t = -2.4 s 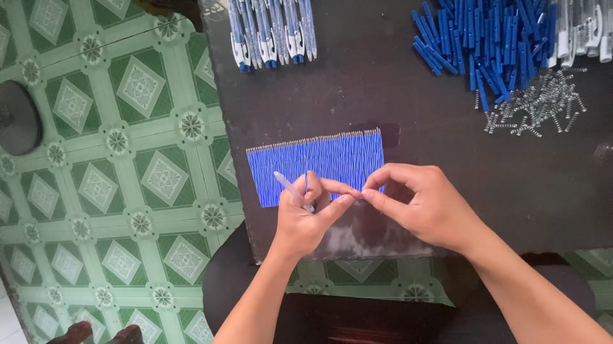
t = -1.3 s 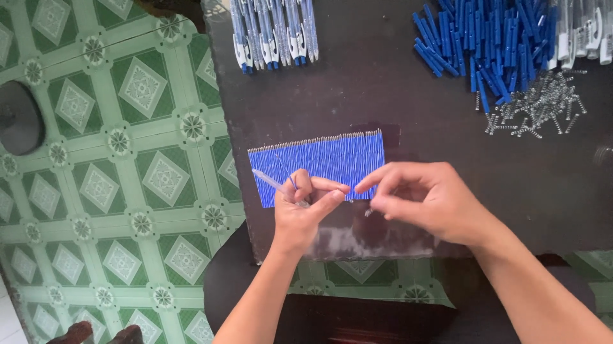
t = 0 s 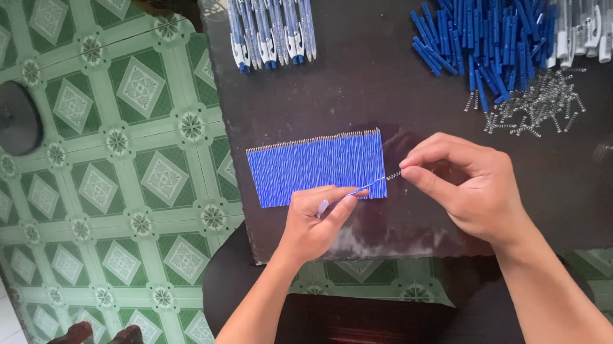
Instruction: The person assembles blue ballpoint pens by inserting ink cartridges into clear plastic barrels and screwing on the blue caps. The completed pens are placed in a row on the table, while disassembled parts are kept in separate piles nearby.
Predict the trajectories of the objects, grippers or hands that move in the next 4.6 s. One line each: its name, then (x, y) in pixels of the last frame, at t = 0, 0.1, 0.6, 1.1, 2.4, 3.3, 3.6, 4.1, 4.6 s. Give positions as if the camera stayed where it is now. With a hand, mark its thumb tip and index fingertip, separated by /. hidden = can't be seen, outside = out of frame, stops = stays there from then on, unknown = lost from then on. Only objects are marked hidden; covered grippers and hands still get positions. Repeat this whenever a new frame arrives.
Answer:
clear pen barrel with white clip: (323, 207) (323, 207) (323, 207) (324, 207) (296, 167) (316, 180) (307, 176) (302, 176) (251, 161)
thin blue ink cartridge: (351, 193) (351, 193) (354, 194) (357, 194) (342, 220) (352, 199) (347, 194) (343, 195) (292, 170)
blue plastic pen cap: (442, 61) (442, 61) (442, 61) (442, 61) (442, 61) (442, 61) (442, 61) (446, 74) (361, 173)
left hand: (353, 197)/(366, 194) (356, 198)/(367, 194) (355, 197)/(366, 196) (356, 199)/(366, 199) (294, 170)/(305, 162) (323, 185)/(329, 182) (313, 178)/(321, 177) (310, 180)/(317, 180) (256, 162)/(263, 160)
right hand: (404, 172)/(406, 172) (404, 173)/(407, 173) (414, 168)/(415, 168) (404, 175)/(406, 175) (342, 220)/(336, 227) (356, 196)/(371, 209) (426, 110)/(417, 124) (445, 75)/(451, 71) (366, 185)/(364, 175)

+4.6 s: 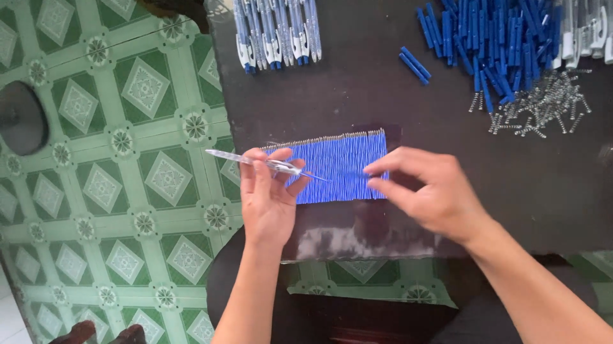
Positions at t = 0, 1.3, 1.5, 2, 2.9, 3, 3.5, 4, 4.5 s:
clear pen barrel with white clip: (254, 161) (286, 171) (300, 176) (313, 182) (404, 73) (403, 58) (368, 46) (335, 46) (322, 19)
thin blue ink cartridge: (295, 170) (323, 182) hidden hidden hidden hidden hidden hidden hidden
blue plastic pen cap: (364, 174) (361, 194) (351, 197) (351, 196) (455, 67) (451, 46) (392, 64) hidden hidden
left hand: (259, 162)/(266, 160) (292, 173)/(297, 170) (307, 180)/(312, 178) (325, 187)/(332, 169) (321, 184)/(320, 173) stops
right hand: (369, 186)/(367, 176) (353, 197)/(351, 196) (350, 202)/(346, 206) (345, 202)/(343, 190) (426, 65)/(428, 67) (415, 46)/(424, 47) (382, 54)/(382, 53) (349, 93)/(345, 78) (329, 56)/(325, 37)

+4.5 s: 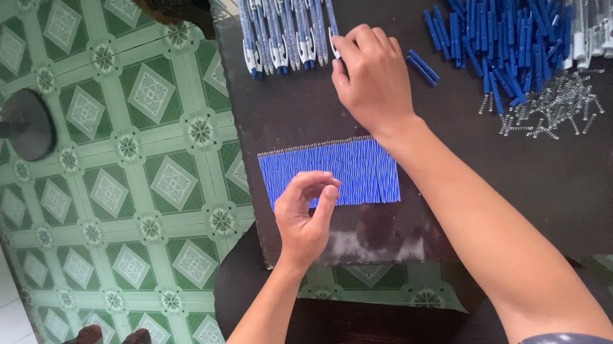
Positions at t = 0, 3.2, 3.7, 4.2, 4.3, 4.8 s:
clear pen barrel with white clip: hidden (282, 188) (270, 190) (267, 190) (269, 188) (284, 162)
left hand: (331, 187)/(330, 179) (290, 187)/(308, 196) (276, 186)/(296, 195) (274, 186)/(293, 194) (277, 184)/(296, 193) (297, 160)/(315, 167)

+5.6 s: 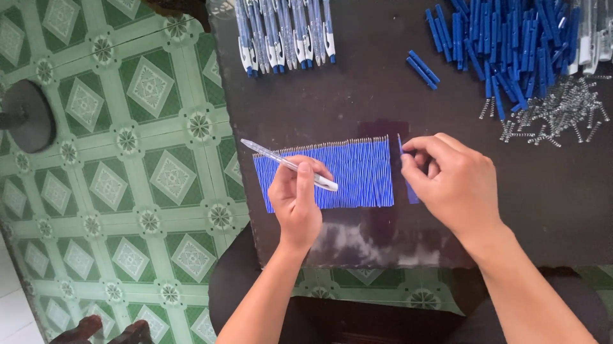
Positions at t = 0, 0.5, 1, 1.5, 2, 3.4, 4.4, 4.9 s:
clear pen barrel with white clip: (289, 165) (289, 159) (319, 180) (305, 182) (304, 183) (326, 191) (300, 155) (310, 156)
thin blue ink cartridge: (405, 167) (420, 163) (378, 187) (351, 176) (349, 174) (370, 181) (363, 225) (372, 221)
small metal spring: (492, 108) (492, 108) (492, 108) (488, 110) (454, 129) (400, 163) hidden hidden
left hand: (304, 163)/(320, 172) (305, 160)/(321, 167) (368, 192)/(335, 201) (349, 180)/(318, 202) (349, 179)/(314, 201) (366, 189)/(329, 207) (303, 159)/(324, 156) (315, 164)/(337, 153)
right hand: (407, 158)/(408, 153) (413, 149)/(415, 156) (387, 189)/(387, 184) (491, 118)/(496, 111) (452, 136)/(459, 127) (406, 163)/(404, 160) (365, 220)/(352, 220) (367, 213)/(356, 215)

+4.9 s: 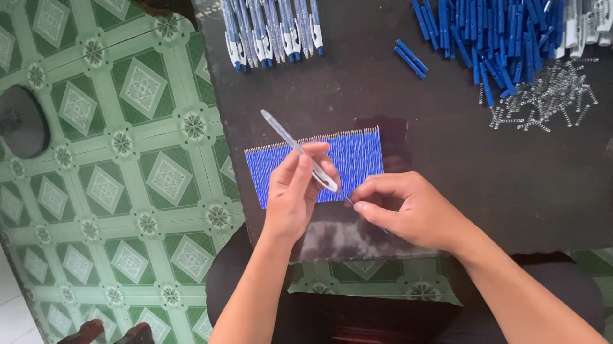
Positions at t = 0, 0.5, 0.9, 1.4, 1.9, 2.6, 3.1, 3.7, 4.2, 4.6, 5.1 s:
clear pen barrel with white clip: (299, 150) (313, 158) (286, 150) (276, 147) (257, 145) (266, 146) (289, 157) (314, 164) (313, 177) (306, 187) (307, 178)
thin blue ink cartridge: (363, 212) (370, 181) (346, 166) (336, 159) (318, 154) (333, 164) (339, 168) hidden hidden hidden hidden
blue plastic pen cap: (409, 62) (409, 62) (409, 62) (406, 102) (387, 159) (382, 180) (376, 176) (365, 181) (368, 185) (368, 190) hidden
left hand: (305, 158)/(326, 146) (339, 169)/(349, 152) (307, 156)/(315, 139) (298, 153)/(304, 135) (276, 150)/(282, 131) (285, 153)/(293, 135) (317, 163)/(324, 147) (351, 175)/(353, 162) (357, 188)/(355, 173) (352, 195)/(352, 182) (347, 193)/(348, 171)
right hand: (357, 205)/(346, 207) (364, 176)/(372, 172) (426, 94)/(426, 68) (416, 108)/(419, 108) (390, 165)/(384, 155) (371, 183)/(363, 177) (372, 174)/(363, 171) (361, 188)/(360, 181) (370, 190)/(370, 175) (371, 186)/(364, 190) (370, 183)/(362, 187)

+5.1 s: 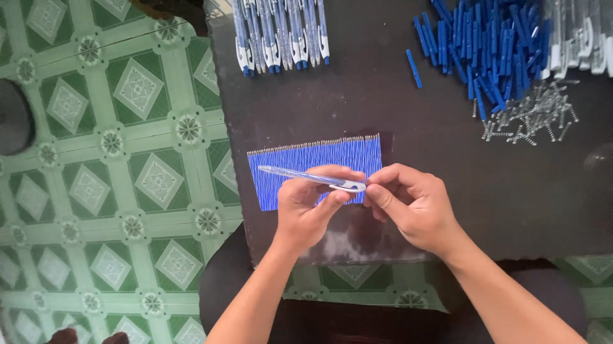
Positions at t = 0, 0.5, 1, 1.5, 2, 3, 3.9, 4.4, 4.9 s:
clear pen barrel with white clip: (312, 178) (317, 161) (317, 163) (325, 167) (334, 166) (354, 21) (323, 18) stops
blue plastic pen cap: hidden hidden hidden (368, 184) hidden hidden (329, 59) stops
left hand: (351, 193)/(351, 172) (309, 160)/(316, 147) (329, 174)/(334, 161) (338, 177)/(341, 165) (350, 184)/(346, 170) (433, 273)/(422, 266) (433, 270)/(420, 264) (429, 269)/(414, 267) (424, 267)/(412, 264)
right hand: (371, 185)/(363, 189) (371, 178)/(364, 179) (367, 182)/(362, 178) (357, 191)/(357, 175) (355, 190)/(351, 184) (359, 51)/(356, 46) (351, 35)/(343, 18) outside unknown

